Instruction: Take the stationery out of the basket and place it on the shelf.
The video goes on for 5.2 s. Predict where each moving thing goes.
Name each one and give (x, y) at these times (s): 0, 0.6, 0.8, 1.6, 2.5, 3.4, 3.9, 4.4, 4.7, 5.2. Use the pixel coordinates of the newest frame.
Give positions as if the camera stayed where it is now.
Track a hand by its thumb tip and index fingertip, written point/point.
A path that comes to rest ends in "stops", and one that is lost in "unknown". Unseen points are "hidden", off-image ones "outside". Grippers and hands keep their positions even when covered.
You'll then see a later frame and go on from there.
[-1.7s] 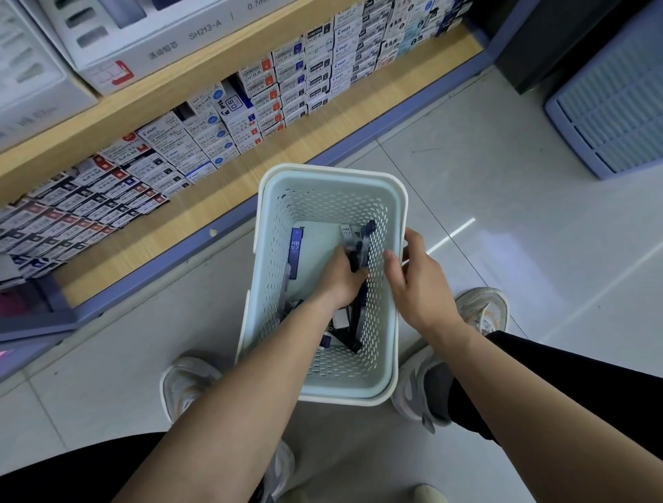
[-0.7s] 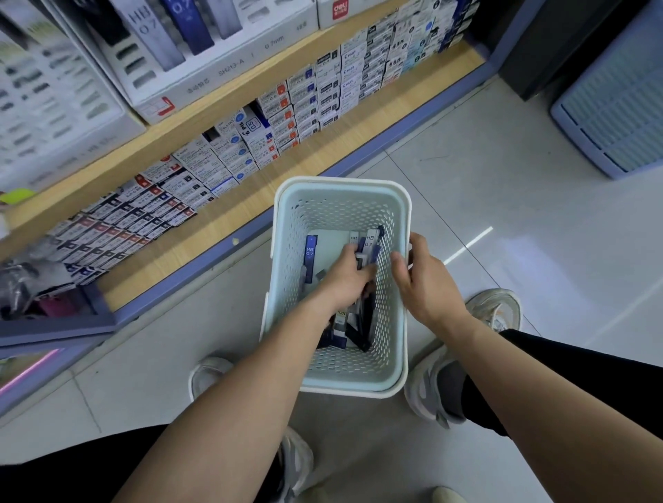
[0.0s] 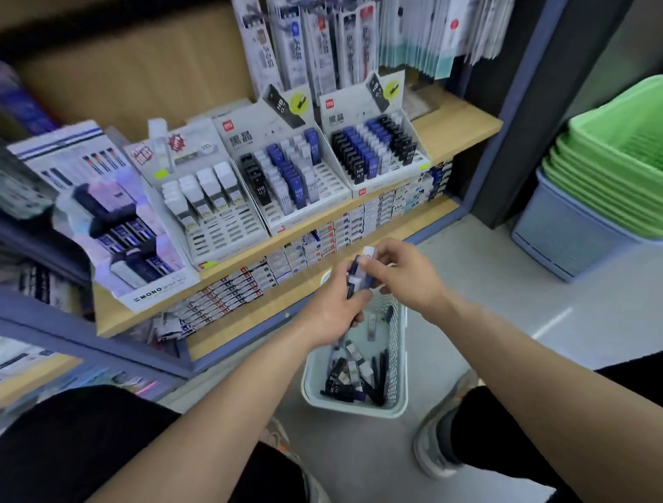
grey pencil lead case: (365, 264) (356, 197) (362, 196) (404, 116) (401, 121) hidden hidden hidden hidden hidden
blue pencil lead case: hidden (324, 243) (315, 222) (341, 149) (332, 164) (347, 148) (340, 140) (323, 146) (315, 145) (316, 150)
blue pencil lead case: hidden (312, 231) (303, 213) (331, 140) (322, 156) (326, 144) (279, 160) (250, 166) (249, 168) (253, 162)
left hand: (369, 287)/(364, 266) (328, 253)/(321, 226) (320, 228)/(314, 208) (346, 152)/(341, 135) (337, 167)/(331, 150) (341, 159)/(338, 137) (291, 165)/(287, 151) (259, 174)/(261, 161) (257, 172)/(255, 162) (261, 169)/(257, 164)
right hand: (359, 257)/(370, 268) (361, 184)/(365, 175) (367, 178)/(361, 168) (412, 103)/(407, 100) (407, 117)/(401, 116) (358, 132)/(355, 127) (352, 124)/(349, 112) (333, 139)/(327, 135) (324, 140)/(316, 136) (321, 141)/(314, 136)

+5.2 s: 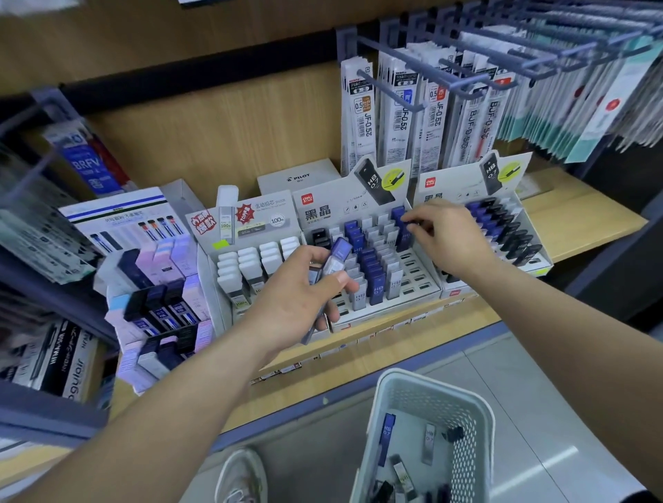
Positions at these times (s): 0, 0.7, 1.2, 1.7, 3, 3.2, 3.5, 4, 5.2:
blue pencil lead case: (335, 259) (382, 253) (394, 244) (402, 252) (407, 239) hidden hidden hidden hidden
grey pencil lead case: hidden (348, 302) (357, 277) (359, 279) (344, 301) (348, 297) (367, 305) (392, 258) (408, 248)
left hand: (344, 271)/(338, 261) (374, 277)/(371, 260) (370, 267)/(373, 252) (373, 272)/(379, 262) (365, 278)/(366, 270) (371, 277)/(369, 263) (394, 287)/(390, 260) (380, 273)/(385, 274) (334, 275)/(342, 270)
right hand: (414, 226)/(405, 218) (398, 235)/(396, 235) (415, 220)/(418, 217) (414, 243)/(413, 218) (413, 232)/(406, 226) (404, 239)/(398, 241) (381, 265)/(379, 275) (417, 225)/(415, 232) (416, 239)/(412, 234)

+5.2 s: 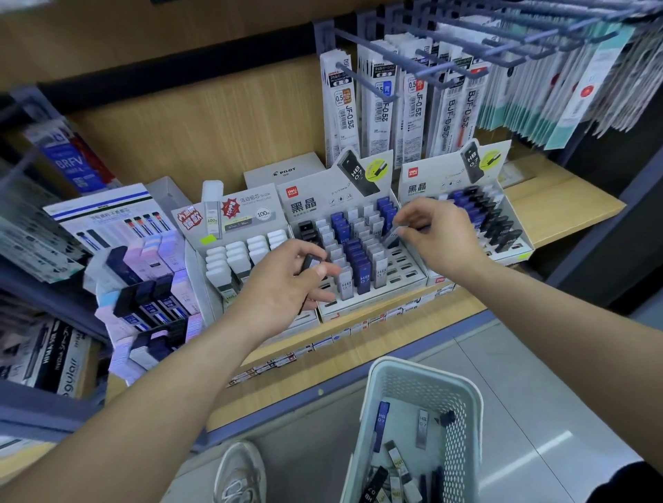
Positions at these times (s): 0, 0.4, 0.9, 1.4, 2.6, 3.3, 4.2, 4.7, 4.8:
pale mint plastic basket: (415, 436) (415, 436) (415, 436) (415, 436) (415, 436) (415, 436) (415, 436) (415, 436) (412, 457)
black pencil lead case: (309, 272) (308, 266) (326, 264) (363, 262) (533, 235) (522, 236) (523, 234) hidden hidden
left hand: (319, 264)/(327, 259) (315, 259)/(328, 250) (323, 271)/(333, 253) (377, 282)/(375, 258) (472, 275)/(459, 236) (468, 274)/(459, 233) (415, 489)/(404, 449) (419, 491)/(399, 435) (413, 481)/(395, 431)
right hand: (400, 228)/(395, 223) (391, 224)/(380, 220) (363, 235)/(357, 238) (380, 248)/(376, 239) (555, 226)/(544, 222) (536, 228)/(528, 215) (481, 462)/(494, 439) (462, 451)/(472, 429) (462, 450)/(473, 430)

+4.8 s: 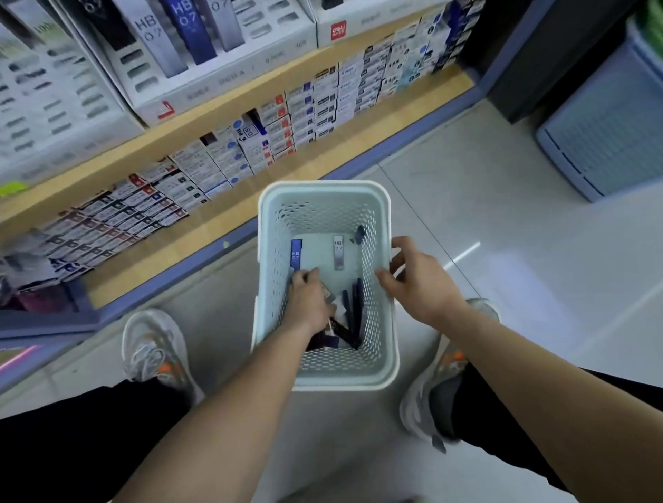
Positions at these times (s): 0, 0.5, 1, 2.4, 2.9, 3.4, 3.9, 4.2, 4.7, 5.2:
bunch of pencil lead cases: hidden hidden hidden (356, 319) (354, 312) (341, 306) (331, 291) (321, 282) (311, 275) (319, 265)
blue pencil lead case: hidden hidden hidden hidden (357, 298) (333, 283) (319, 264) (307, 249) (287, 233) (296, 227)
left hand: (334, 305)/(314, 267) (341, 305)/(340, 286) (367, 323)/(352, 290) (376, 332)/(367, 308) (375, 324)/(368, 306) (361, 291)/(353, 284) (346, 277)/(313, 262) (341, 262)/(330, 257) (323, 252)/(319, 248) (337, 248)/(326, 237)
right hand: (376, 268)/(388, 248) (376, 271)/(386, 249) (379, 270)/(386, 247) (381, 274)/(389, 255) (379, 273)/(385, 261) (377, 275)/(383, 267) (375, 276)/(384, 272) (381, 269)/(390, 240) (313, 313)/(329, 291) (319, 307)/(334, 299)

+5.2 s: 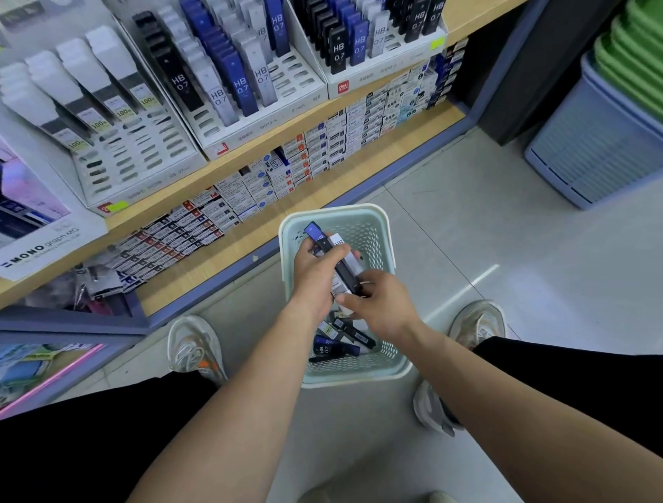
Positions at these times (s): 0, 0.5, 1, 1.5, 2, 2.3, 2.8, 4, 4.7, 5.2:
bunch of pencil lead cases: (335, 263) (335, 262) (334, 268) (321, 261) (319, 214) (273, 143) (278, 57) (274, 63) (259, 57) (219, 75)
grey pencil lead case: (346, 254) (350, 255) (351, 258) (348, 269) (380, 227) (425, 52) outside outside hidden hidden
blue pencil lead case: (315, 233) (318, 231) (330, 229) (321, 219) (330, 151) (291, 48) outside outside outside outside
black pencil lead case: (340, 267) (339, 261) (340, 266) (329, 256) (332, 206) (288, 137) (291, 48) (286, 52) (271, 44) (236, 57)
left hand: (349, 249)/(340, 241) (355, 250)/(343, 240) (354, 255)/(347, 246) (346, 249)/(338, 236) (361, 198)/(346, 178) (334, 112)/(316, 81) (323, 27)/outside (317, 32)/(300, 0) (310, 15)/outside (269, 35)/outside
right hand: (336, 297)/(348, 290) (337, 290)/(348, 255) (357, 276)/(359, 275) (354, 287)/(345, 251) (379, 202)/(377, 188) (428, 9)/outside outside outside outside outside

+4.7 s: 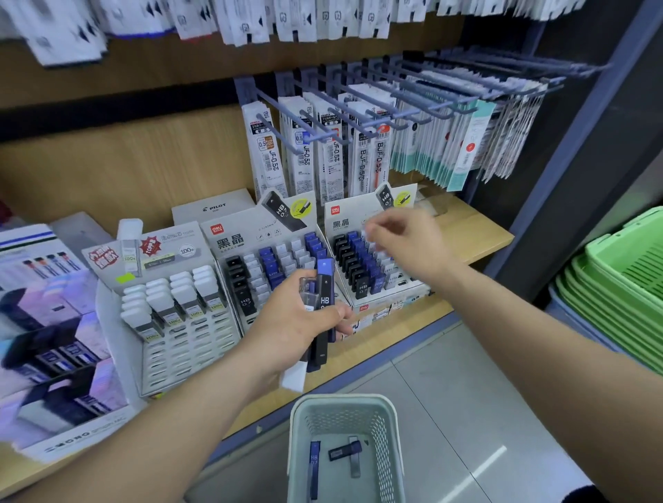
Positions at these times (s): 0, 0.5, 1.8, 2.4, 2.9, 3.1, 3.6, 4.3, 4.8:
bunch of pencil lead cases: (313, 324) (288, 352) (206, 349) (200, 353) (207, 360) (202, 358) (165, 362) (134, 365) (148, 361)
blue pencil lead case: (325, 270) (322, 295) (326, 272) (319, 269) stops
black pencil lead case: (322, 316) (300, 344) (217, 334) (211, 339) (222, 346) (230, 327) (236, 287) (237, 311) (230, 315)
left hand: (350, 306)/(335, 281) (326, 336)/(318, 301) (246, 320)/(237, 304) (240, 322)/(227, 309) (255, 333)/(240, 317) (252, 330)/(236, 314) (198, 329)/(192, 324) (167, 333)/(160, 327) (179, 326)/(176, 317)
right hand: (370, 227)/(366, 234) (333, 276)/(328, 284) (338, 265)/(331, 260) (320, 258)/(318, 252) (233, 307)/(234, 303) (248, 289)/(249, 287) (253, 268)/(247, 263) (242, 303)/(235, 298) (221, 294)/(214, 292)

